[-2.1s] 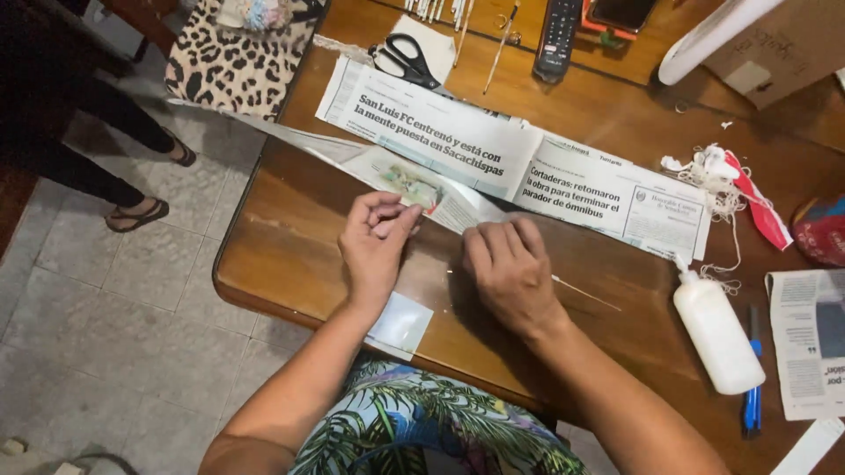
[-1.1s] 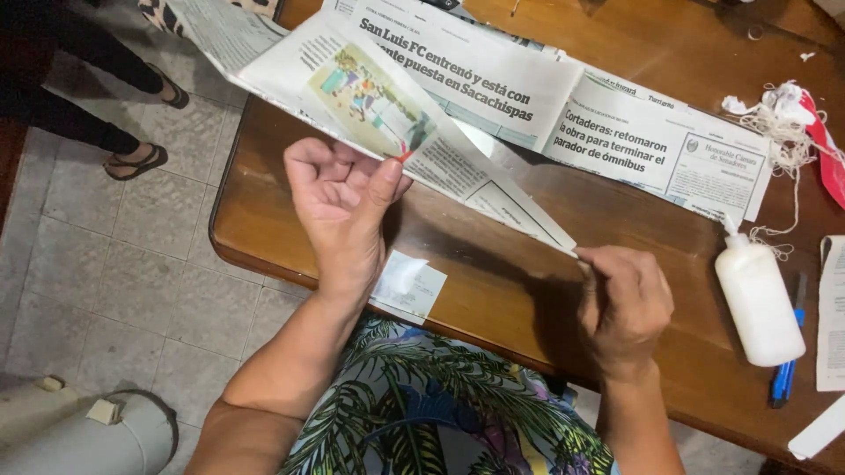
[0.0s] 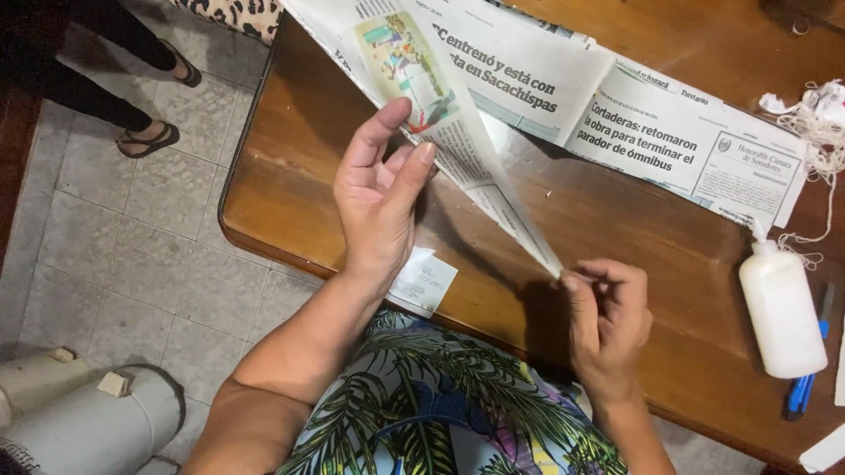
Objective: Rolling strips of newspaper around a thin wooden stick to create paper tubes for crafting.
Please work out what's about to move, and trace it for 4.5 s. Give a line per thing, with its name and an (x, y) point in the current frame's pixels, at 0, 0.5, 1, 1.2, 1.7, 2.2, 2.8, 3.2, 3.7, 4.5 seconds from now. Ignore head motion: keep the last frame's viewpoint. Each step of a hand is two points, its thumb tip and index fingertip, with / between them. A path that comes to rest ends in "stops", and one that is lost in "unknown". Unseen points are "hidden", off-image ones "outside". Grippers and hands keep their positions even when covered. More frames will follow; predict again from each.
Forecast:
newspaper strip with a colour photo: (393, 63) (397, 62) (370, 74) (386, 112) (404, 141) (400, 154) (420, 179) (421, 183) (433, 194) (459, 203)
thin wooden stick: hidden hidden (600, 257) (638, 248) (644, 267) (641, 257) (654, 283) (658, 281) (671, 287) (714, 314)
left hand: (427, 153)/(401, 105) (432, 154)/(395, 105) (425, 144)/(398, 119) (453, 177)/(435, 160) (468, 200)/(452, 167) (470, 208)/(457, 193) (466, 216)/(465, 225) (470, 217)/(469, 219) (475, 220)/(472, 224) (474, 216)/(476, 228)
right hand: (568, 279)/(585, 266) (555, 284)/(555, 273) (635, 286)/(638, 277) (708, 265)/(695, 262) (713, 274)/(708, 277) (685, 271)/(687, 259) (697, 285)/(686, 295) (690, 290)/(702, 280) (707, 295)/(697, 290) (742, 321)/(735, 319)

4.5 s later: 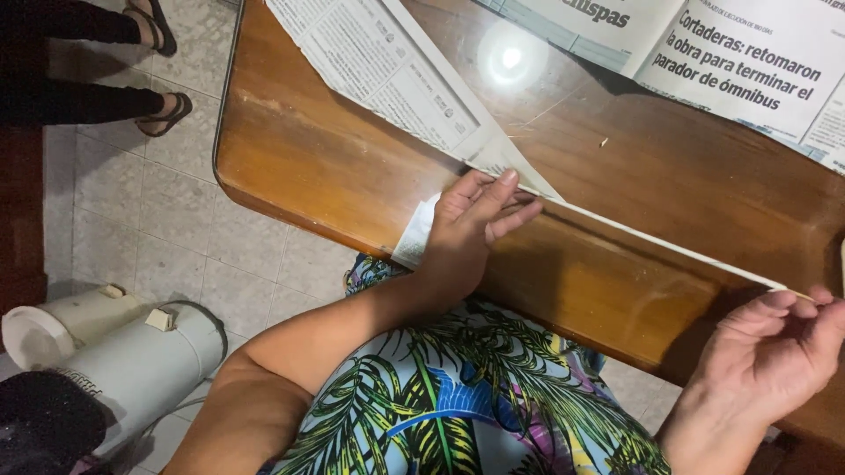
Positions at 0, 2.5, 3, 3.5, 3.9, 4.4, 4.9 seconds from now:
newspaper strip with a colour photo: (488, 156) (521, 172) (555, 138) (554, 208) (533, 174) (540, 169) (577, 190)
left hand: (507, 179)/(509, 194) (484, 155)/(496, 176) (498, 123)/(504, 132) (515, 208)/(515, 210) (483, 159)/(482, 150) (492, 159)/(490, 161) (530, 184)/(532, 168)

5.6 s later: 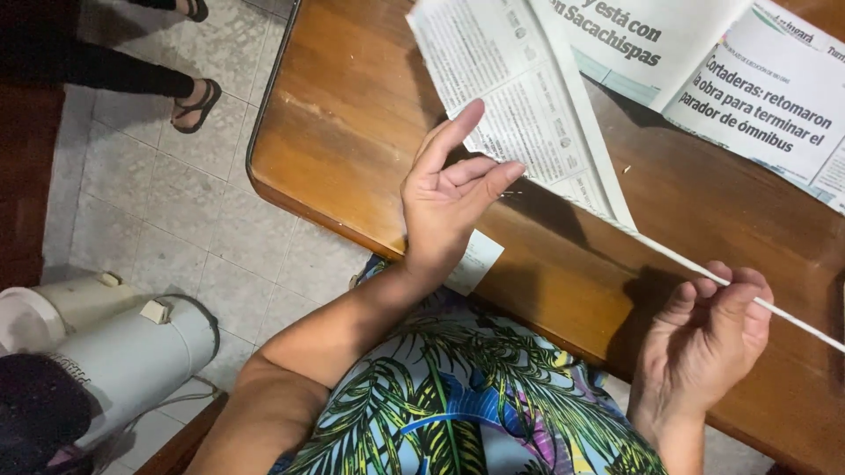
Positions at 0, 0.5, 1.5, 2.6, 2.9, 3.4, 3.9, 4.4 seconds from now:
newspaper strip with a colour photo: (601, 205) (601, 209) (611, 216) (593, 213) (597, 214) (545, 169) (537, 156) (542, 156)
left hand: (514, 175)/(476, 109) (514, 173)/(470, 123) (510, 170)/(467, 93) (526, 185)/(494, 126) (506, 171)/(487, 161) (489, 127)/(441, 79) (480, 122)/(423, 50) (482, 125)/(444, 72)
right hand: (749, 287)/(743, 278) (747, 296)/(745, 289) (738, 301)/(748, 290) (740, 283)/(709, 285) (748, 263)/(716, 279) (724, 247)/(685, 240) (817, 302)/(795, 287) (789, 294)/(794, 299)

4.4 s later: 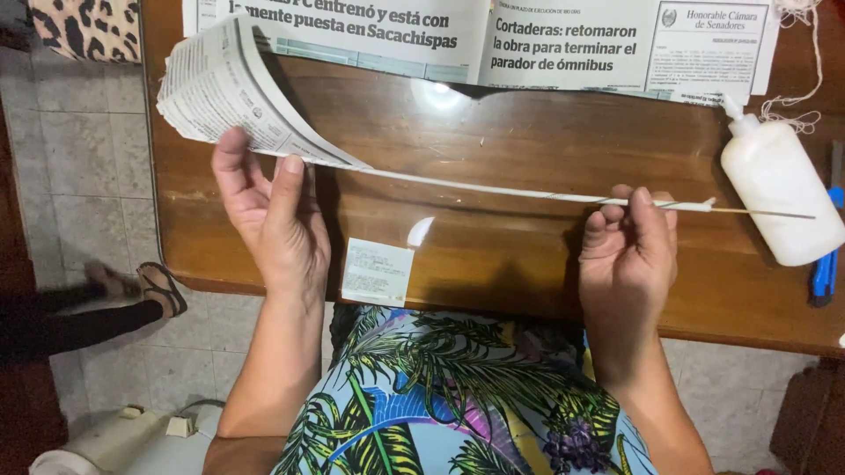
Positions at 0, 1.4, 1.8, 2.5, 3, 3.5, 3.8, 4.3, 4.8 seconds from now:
newspaper strip with a colour photo: (363, 168) (289, 149) (276, 148) (275, 142) (311, 168) (341, 187) (343, 196) (336, 182) (328, 178)
thin wooden stick: (726, 210) (630, 230) (654, 209) hidden hidden (651, 114) stops
left hand: (294, 163)/(238, 134) (265, 149)/(252, 146) (245, 143)/(203, 130) (285, 166)/(255, 137) (323, 194)/(299, 180) (337, 221)/(317, 222) (334, 227)/(317, 213) (311, 177)/(298, 183) (306, 170)/(295, 180)
right hand: (643, 198)/(650, 200) (580, 190)/(563, 201) (641, 205)/(626, 194) unknown

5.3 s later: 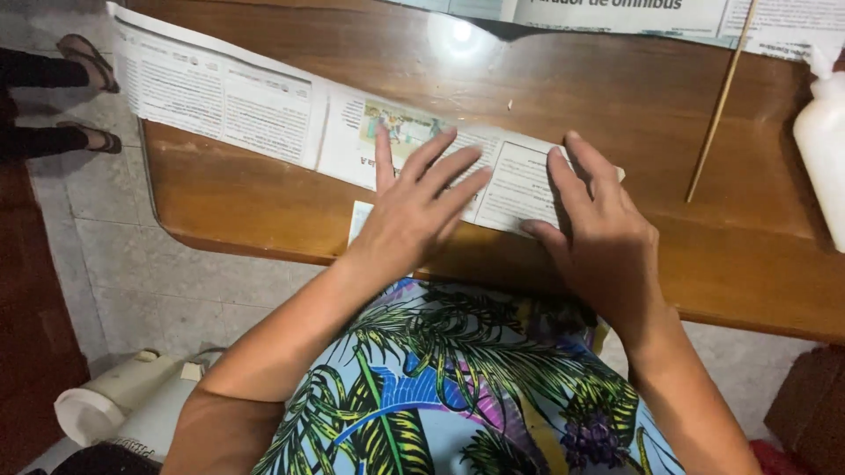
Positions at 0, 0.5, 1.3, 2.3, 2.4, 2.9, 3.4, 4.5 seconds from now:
newspaper strip with a colour photo: (346, 132) (346, 135) (340, 158) (343, 137) (343, 136) (347, 135) (346, 134) (345, 145)
thin wooden stick: (725, 90) (725, 90) (554, 224) hidden hidden hidden hidden (553, 251)
left hand: (469, 196)/(488, 167) (516, 231)/(517, 147) (517, 246)/(473, 164) (505, 229)/(494, 217) (504, 226)/(496, 218) (506, 222)/(500, 217) (499, 219)/(495, 220) (503, 228)/(504, 229)
right hand: (530, 223)/(555, 159) (684, 175)/(711, 149) (636, 230)/(633, 215) (568, 254)/(581, 235) (570, 251)/(581, 234) (577, 242)/(593, 237) (570, 252)/(575, 249) (543, 226)/(551, 232)

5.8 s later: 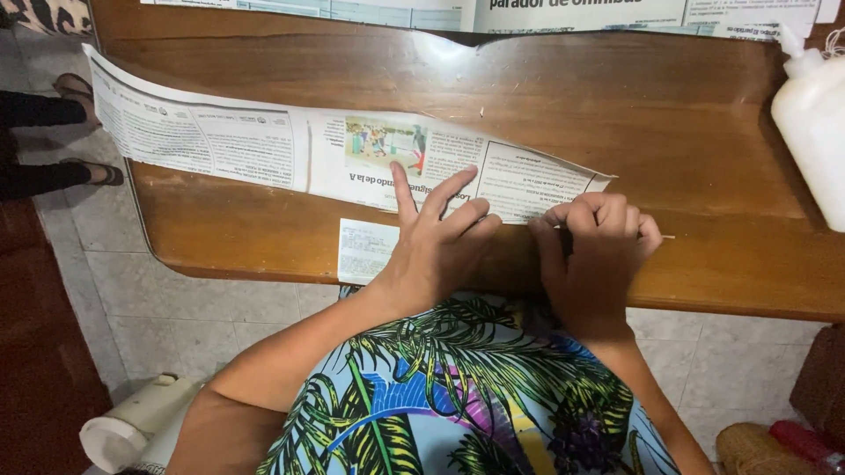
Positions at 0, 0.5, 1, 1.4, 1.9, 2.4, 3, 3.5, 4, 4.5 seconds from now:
thin wooden stick: (523, 224) (523, 227) (528, 227) (536, 233) (537, 232) (540, 230) (555, 229) (543, 229) (522, 231) (499, 225)
left hand: (493, 225)/(488, 226) (506, 228)/(495, 226) (501, 228)/(497, 226) (499, 224)/(500, 227) (510, 220)/(498, 226) (518, 224)/(506, 228) (509, 235)/(517, 221) (511, 239)/(517, 227) (504, 240)/(511, 226) (490, 234)/(492, 206)
right hand: (530, 218)/(555, 225) (530, 218)/(553, 228) (532, 241)/(562, 219) (553, 237)/(576, 225) (566, 230)/(591, 235) (563, 220)/(592, 232) (632, 233)/(637, 229) (617, 233)/(621, 229) (553, 268)/(550, 237) (497, 266)/(507, 229)

